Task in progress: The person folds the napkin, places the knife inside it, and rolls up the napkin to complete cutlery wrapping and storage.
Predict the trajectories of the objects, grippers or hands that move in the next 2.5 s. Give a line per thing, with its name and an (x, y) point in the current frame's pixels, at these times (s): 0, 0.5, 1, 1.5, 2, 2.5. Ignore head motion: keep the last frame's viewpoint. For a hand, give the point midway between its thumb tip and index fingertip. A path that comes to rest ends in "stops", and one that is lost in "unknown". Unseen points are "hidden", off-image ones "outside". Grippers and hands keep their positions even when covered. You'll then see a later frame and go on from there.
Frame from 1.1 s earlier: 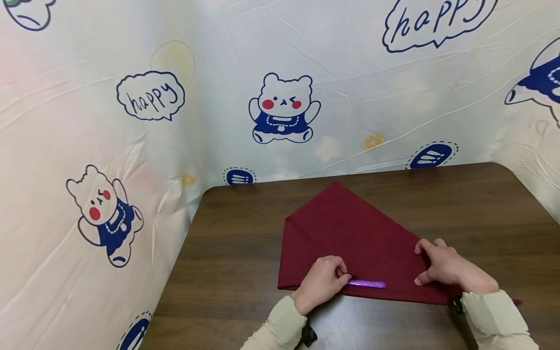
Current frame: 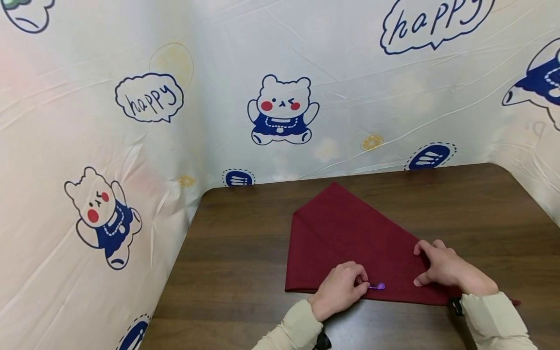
left hand: (358, 285) (366, 288) (368, 289) (370, 293) (326, 271) (279, 264)

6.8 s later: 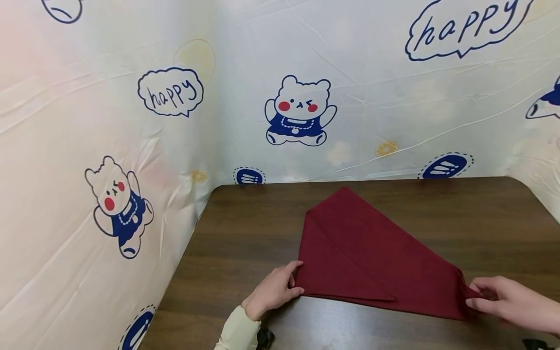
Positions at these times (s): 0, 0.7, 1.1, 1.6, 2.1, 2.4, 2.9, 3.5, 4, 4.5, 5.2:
dark red cloth napkin: hidden (363, 258) (361, 256) (357, 255) (353, 253) (348, 250) stops
left hand: (295, 277) (295, 277) (293, 278) (293, 278) (293, 278) (293, 278) (293, 278) (293, 278) (293, 279) (293, 283) (291, 290)

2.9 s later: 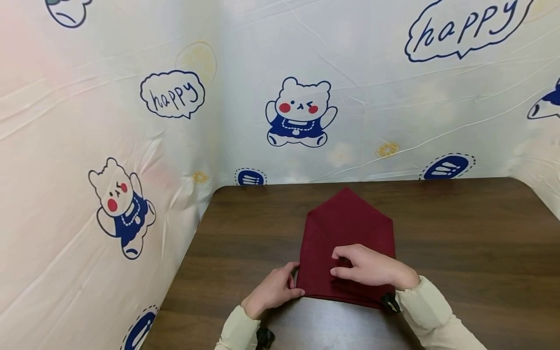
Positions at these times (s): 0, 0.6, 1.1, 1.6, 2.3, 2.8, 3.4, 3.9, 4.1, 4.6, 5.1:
left hand: (294, 279) (294, 279) (294, 279) (294, 284) (292, 291) (287, 293) (297, 293) (296, 301) (296, 301) (292, 291) (299, 286)
right hand: (326, 272) (311, 275) (307, 279) (308, 280) (313, 282) (327, 280) (328, 287) (329, 288) (329, 288) (329, 288) (342, 280)

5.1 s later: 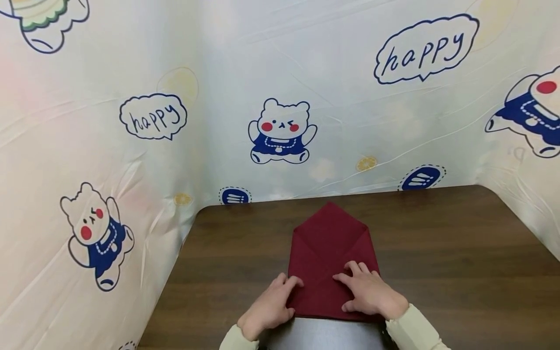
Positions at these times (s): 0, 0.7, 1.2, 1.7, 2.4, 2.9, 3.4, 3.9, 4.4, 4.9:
left hand: (288, 304) (285, 308) (290, 296) (289, 291) (289, 282) (288, 286) (292, 297) (292, 316) stops
right hand: (331, 294) (353, 262) (355, 256) (355, 257) (352, 264) (352, 275) (353, 294) (354, 315) (355, 316) (356, 310)

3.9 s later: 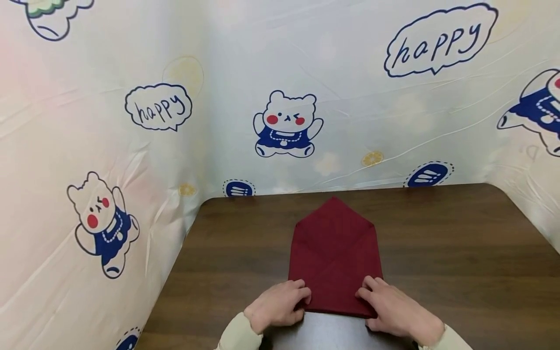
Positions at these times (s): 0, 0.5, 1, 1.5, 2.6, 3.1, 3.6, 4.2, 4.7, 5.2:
left hand: (294, 309) (292, 310) (292, 311) (294, 309) (296, 303) (290, 300) (283, 298) (286, 294) (285, 295) (285, 290)
right hand: (355, 310) (356, 311) (358, 306) (358, 302) (363, 302) (365, 302) (370, 304) stops

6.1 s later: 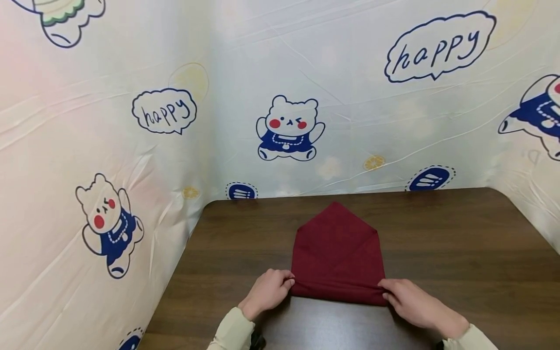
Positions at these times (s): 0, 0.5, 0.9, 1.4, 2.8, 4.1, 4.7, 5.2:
left hand: (286, 282) (285, 283) (284, 283) (286, 280) (311, 293) (299, 291) (291, 288) (288, 290)
right hand: (372, 295) (371, 292) (373, 290) (374, 287) (359, 301) (347, 293) (355, 290) (363, 291)

